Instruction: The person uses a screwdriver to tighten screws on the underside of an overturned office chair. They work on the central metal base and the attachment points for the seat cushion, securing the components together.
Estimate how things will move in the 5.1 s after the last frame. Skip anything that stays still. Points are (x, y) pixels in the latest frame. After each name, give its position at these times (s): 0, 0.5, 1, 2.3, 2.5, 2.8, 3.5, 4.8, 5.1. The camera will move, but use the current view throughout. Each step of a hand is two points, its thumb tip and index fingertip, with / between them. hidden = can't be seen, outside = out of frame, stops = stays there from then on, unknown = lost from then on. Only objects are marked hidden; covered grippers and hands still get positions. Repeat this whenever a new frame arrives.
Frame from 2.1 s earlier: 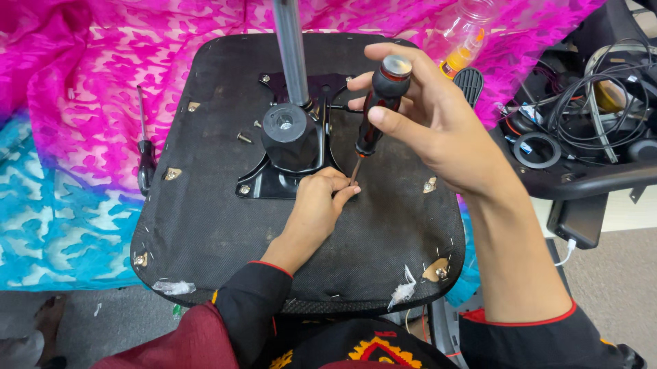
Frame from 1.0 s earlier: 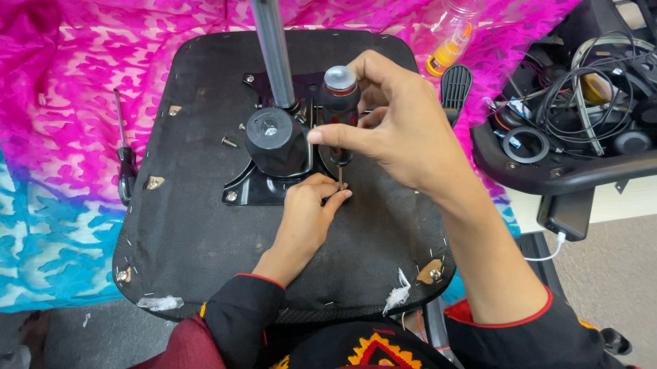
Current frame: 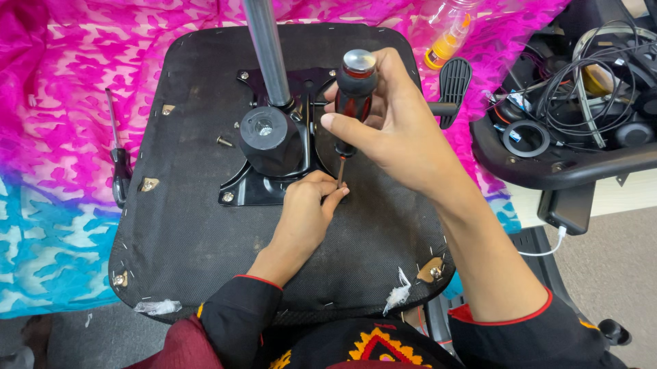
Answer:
red and black screwdriver: (350, 113) (358, 113) (361, 104) (360, 107) (354, 108) (354, 110) (341, 114) (339, 111) (346, 109)
right hand: (325, 120)/(344, 76) (343, 128)/(348, 84) (348, 115)/(351, 32) (325, 103)/(352, 77) (343, 119)/(335, 40) (333, 121)/(338, 77) (329, 114)/(319, 62) (336, 112)/(322, 50) (317, 119)/(345, 81)

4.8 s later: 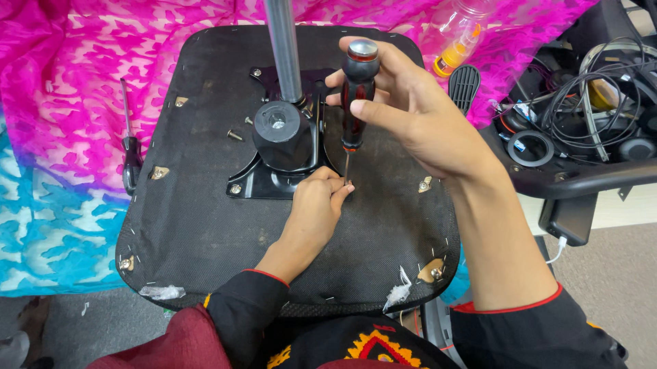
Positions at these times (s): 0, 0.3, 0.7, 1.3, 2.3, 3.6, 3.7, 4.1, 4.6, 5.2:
left hand: (351, 185)/(349, 183) (355, 185)/(349, 181) (352, 177)/(349, 175) (352, 180)/(342, 169) (345, 162)/(347, 157) (364, 138)/(343, 117) (375, 143)/(349, 124) (359, 139)/(354, 115) (369, 136)/(355, 127) (348, 131)/(350, 113)
right hand: (353, 108)/(342, 47) (332, 115)/(361, 79) (336, 105)/(351, 60) (339, 105)/(365, 78) (328, 115)/(346, 70) (350, 104)/(354, 58) (337, 110)/(359, 80) (362, 107)/(355, 40) (330, 107)/(364, 77) (346, 105)/(363, 70)

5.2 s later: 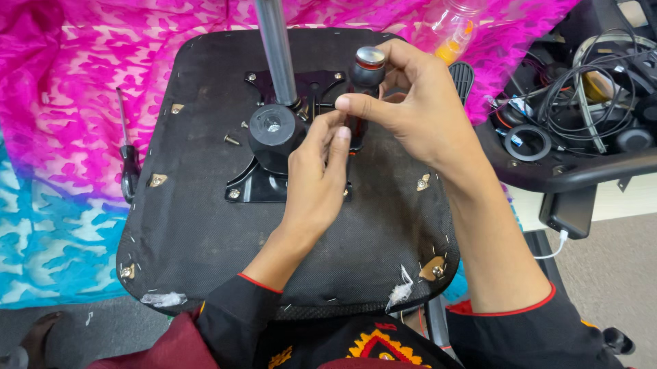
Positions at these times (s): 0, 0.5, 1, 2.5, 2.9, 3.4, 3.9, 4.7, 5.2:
red and black screwdriver: (359, 112) (366, 114) (347, 118) (357, 116) (351, 111) (351, 115) (355, 106) (361, 114) (360, 117)
left hand: (345, 130)/(346, 112) (367, 131)/(347, 109) (365, 141)/(345, 123) (372, 132)/(350, 106) (355, 125)/(343, 106) (362, 131)/(337, 114) (359, 124)/(351, 100) (370, 139)/(347, 122) (350, 127)/(348, 100)
right hand: (342, 104)/(356, 69) (351, 86)/(345, 36) (328, 110)/(349, 78) (331, 110)/(359, 82) (354, 102)/(337, 35) (337, 106)/(352, 79) (349, 105)/(350, 70) (338, 108)/(371, 83) (363, 115)/(338, 52)

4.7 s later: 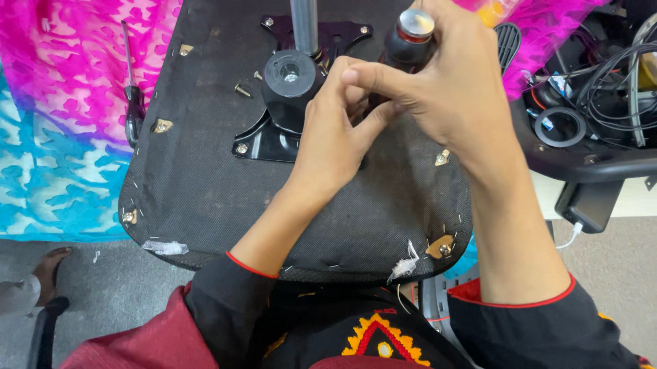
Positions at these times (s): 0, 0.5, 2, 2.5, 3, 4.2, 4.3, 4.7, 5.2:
red and black screwdriver: (388, 80) (390, 81) (376, 88) (367, 92) (382, 84) (385, 89) (384, 89) (375, 96) (365, 88)
left hand: (393, 110)/(370, 88) (375, 92)/(376, 61) (383, 108)/(373, 79) (384, 113)/(366, 86) (380, 106)/(383, 89) (386, 110)/(382, 97) (392, 120)/(379, 94) (388, 111)/(364, 84) (378, 111)/(362, 82)
right hand: (365, 68)/(407, 42) (397, 77)/outside (362, 90)/(354, 33) (359, 87)/(348, 37) (353, 69)/(396, 29) (360, 76)/(419, 35) (362, 78)/(415, 41) (382, 108)/(367, 33) (363, 84)/(355, 17)

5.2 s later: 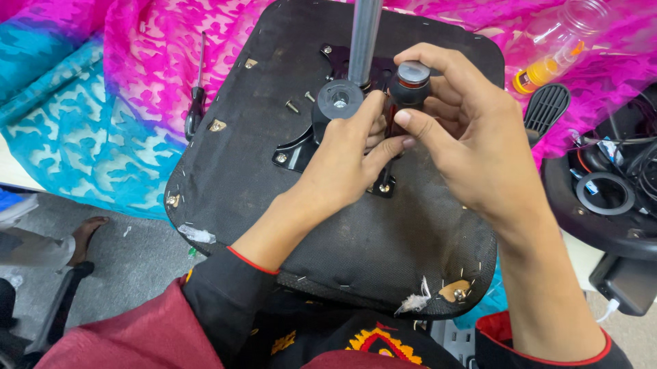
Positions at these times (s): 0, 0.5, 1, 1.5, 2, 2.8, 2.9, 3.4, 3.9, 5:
red and black screwdriver: (398, 119) (403, 116) (408, 121) (405, 131) (404, 132) (424, 137) (433, 134) (551, 101) (609, 139) (469, 149)
left hand: (408, 141)/(397, 114) (403, 139)/(391, 120) (414, 144)/(414, 110) (402, 150)/(402, 136) (418, 155)/(402, 133) (420, 156)/(428, 127) (423, 152)/(424, 134) (387, 154)/(393, 146) (375, 203)/(386, 174) (290, 160)/(285, 159)
right hand: (397, 115)/(399, 58) (398, 106)/(420, 49) (403, 123)/(396, 54) (394, 128)/(416, 80) (396, 135)/(396, 86) (409, 124)/(454, 93) (417, 119)/(464, 88) (558, 86)/(599, 62) (636, 134)/outside (471, 137)/(495, 116)

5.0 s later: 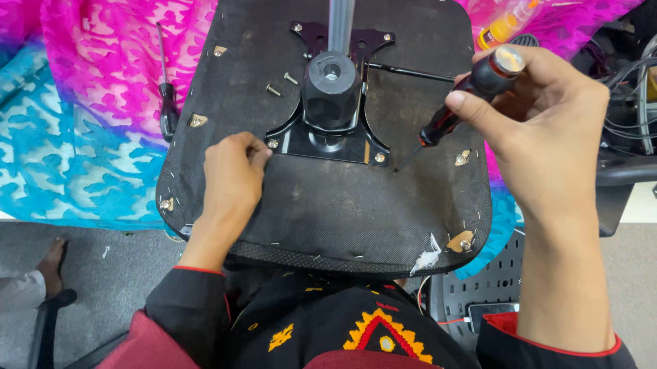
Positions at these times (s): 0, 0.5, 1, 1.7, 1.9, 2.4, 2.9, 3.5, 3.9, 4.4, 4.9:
red and black screwdriver: (456, 109) (448, 107) (460, 82) (507, 97) (504, 97) (526, 106) (571, 144) (607, 204) (602, 212) (593, 209) (568, 191)
brass-toned metal screw: (273, 90) (273, 90) (273, 90) (274, 91) (274, 87) (275, 69) (353, 75) (407, 162) (397, 172) (402, 181) (407, 175)
left hand: (268, 151)/(262, 151) (263, 148)/(264, 142) (253, 138)/(248, 125) (266, 97)/(261, 85) (264, 91)/(254, 94) (271, 74)/(255, 76) (330, 69)/(300, 76) (392, 168)/(384, 158) (379, 167)/(383, 159) (390, 182)/(392, 172) (394, 173)/(396, 167)
right hand: (456, 95)/(478, 70) (446, 93)/(471, 64) (462, 63)/(494, 29) (503, 88)/(535, 58) (501, 90)/(532, 58) (530, 94)/(572, 82) (592, 143)/(615, 130) (610, 177)/(617, 163) (612, 183)/(619, 168) (608, 186)/(617, 167) (564, 193)/(574, 168)

